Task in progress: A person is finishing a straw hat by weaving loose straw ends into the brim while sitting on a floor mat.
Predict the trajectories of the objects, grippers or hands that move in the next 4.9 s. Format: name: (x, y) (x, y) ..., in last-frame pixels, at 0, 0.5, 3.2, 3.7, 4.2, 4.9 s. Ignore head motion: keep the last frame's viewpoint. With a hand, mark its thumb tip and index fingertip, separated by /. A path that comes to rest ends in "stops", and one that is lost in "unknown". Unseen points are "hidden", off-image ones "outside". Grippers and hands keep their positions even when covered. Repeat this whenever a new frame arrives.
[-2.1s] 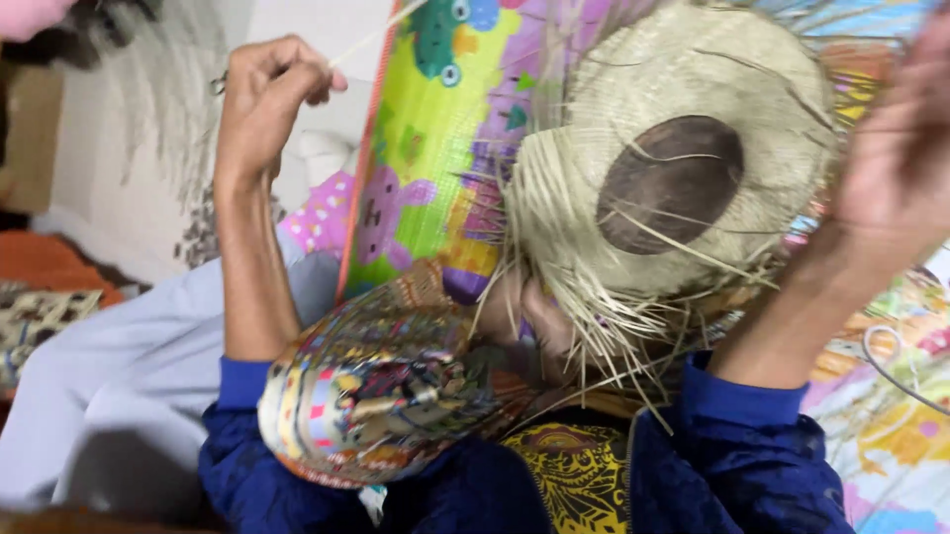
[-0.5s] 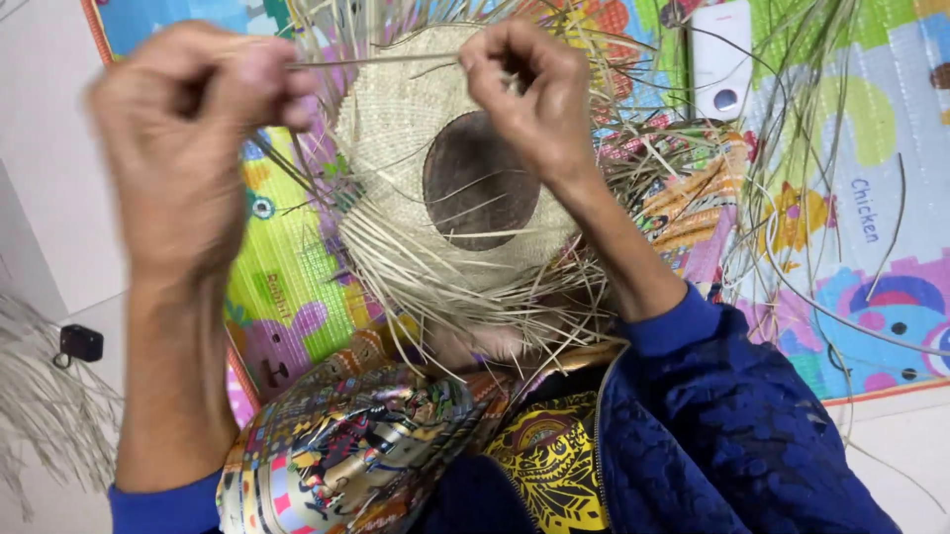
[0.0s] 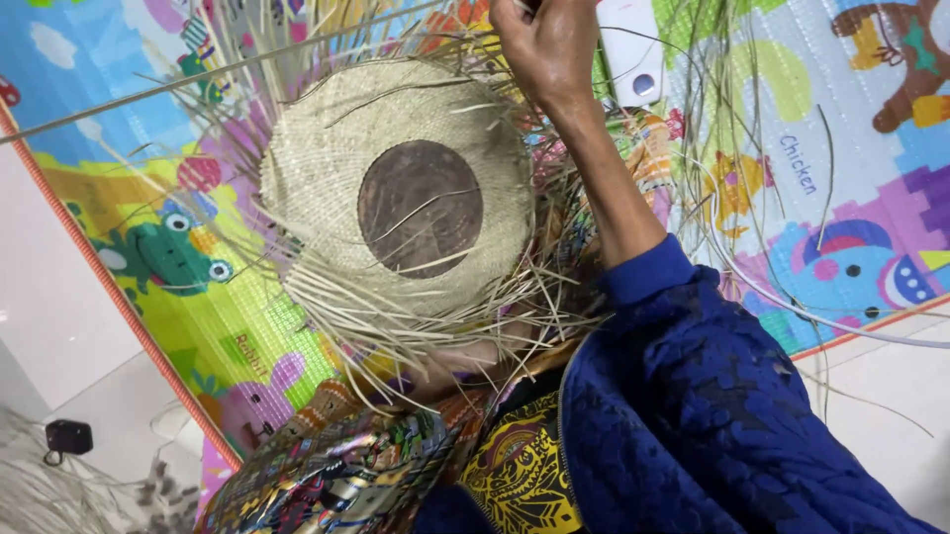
woven straw hat: (401, 190) (401, 190) (401, 190) (407, 226) (410, 227) (413, 220)
single long straw strand: (230, 68) hidden (290, 308) (295, 306) (298, 302) (289, 317)
right hand: outside/(522, 32) outside (300, 282)/(279, 266) (317, 282)/(332, 283) (307, 289)/(316, 292) (319, 278)/(327, 283)

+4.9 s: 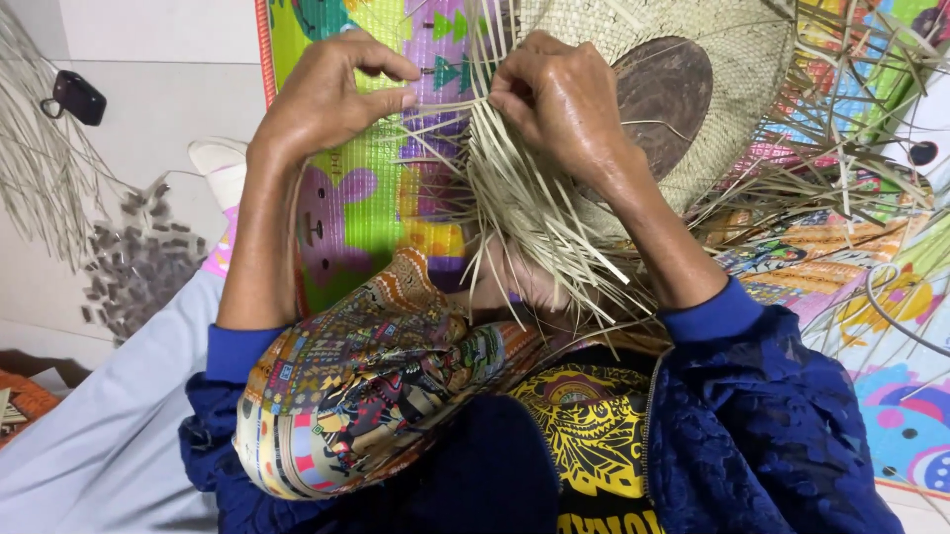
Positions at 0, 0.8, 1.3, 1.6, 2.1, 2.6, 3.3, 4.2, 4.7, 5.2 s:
single long straw strand: (448, 107) (526, 76) (514, 84) (515, 90) (512, 99) hidden hidden hidden hidden hidden
left hand: (413, 103)/(411, 91) (465, 102)/(462, 113) (461, 108)/(456, 113) (464, 114)/(459, 120) (473, 116)/(468, 126) (472, 126)/(475, 122) (476, 121)/(478, 116) (466, 117)/(466, 117) (469, 100)/(464, 120) (478, 116)/(469, 137)
right hand: (505, 90)/(513, 103) (596, 34)/(606, 33) (530, 115)/(527, 117) (529, 129)/(530, 122) (529, 124)/(518, 123) (499, 112)/(495, 111) (478, 120)/(477, 123) (480, 99)/(484, 69) (494, 126)/(481, 125) (481, 78)/(478, 84)

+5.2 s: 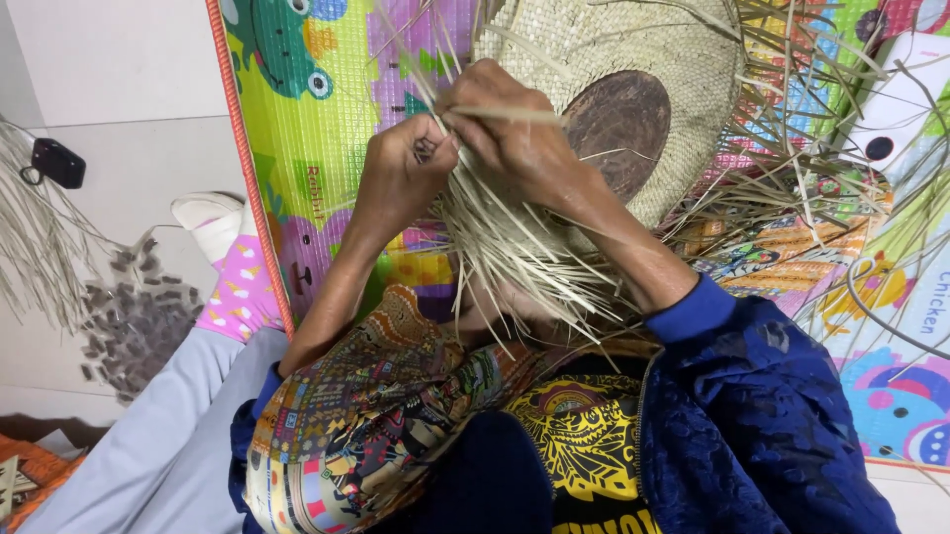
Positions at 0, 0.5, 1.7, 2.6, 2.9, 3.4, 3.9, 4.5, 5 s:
woven straw hat: (601, 116) (605, 112) (608, 113) (606, 115) (609, 116) (608, 116) (606, 127) (598, 133) (586, 131)
left hand: (452, 144)/(445, 165) (446, 131)/(440, 140) (460, 130)/(463, 142) (464, 136)/(457, 134) (466, 138)/(455, 161) (465, 137)/(461, 155) (467, 139)/(448, 164) (470, 135)/(439, 169) (457, 126)/(453, 152)
right hand: (453, 111)/(450, 116) (476, 136)/(475, 137) (472, 150)/(479, 148) (473, 123)/(480, 120) (472, 112)/(477, 115) (471, 119)/(476, 113) (485, 148)/(483, 149) (483, 127)/(504, 126) (465, 178)/(496, 182)

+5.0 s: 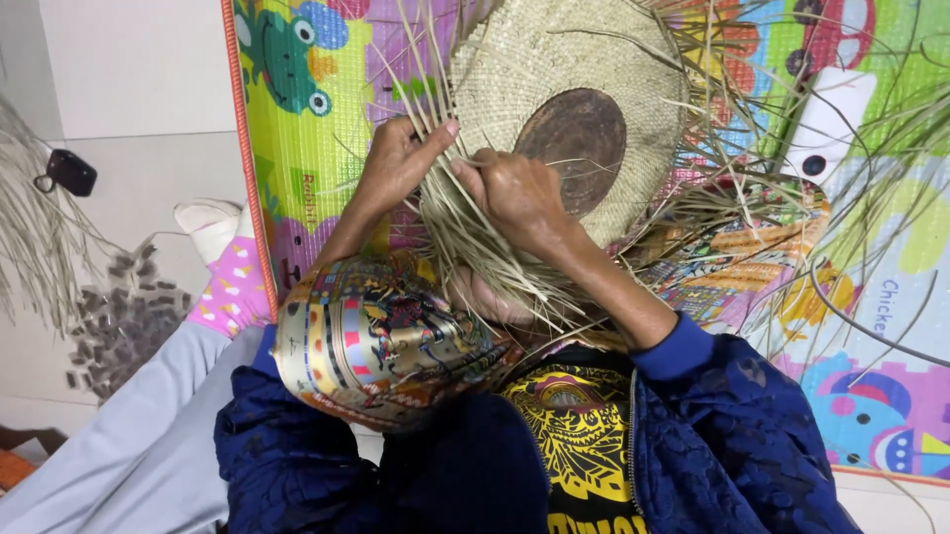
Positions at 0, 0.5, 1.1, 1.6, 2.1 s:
left hand: (450, 123)/(445, 150) (451, 124)/(429, 161) (435, 128)/(437, 156) (446, 136)/(442, 159) (438, 141)/(437, 137)
right hand: (456, 170)/(482, 181) (474, 161)/(476, 183) (464, 205)/(476, 207) (490, 230)/(504, 237) (522, 258)/(528, 272)

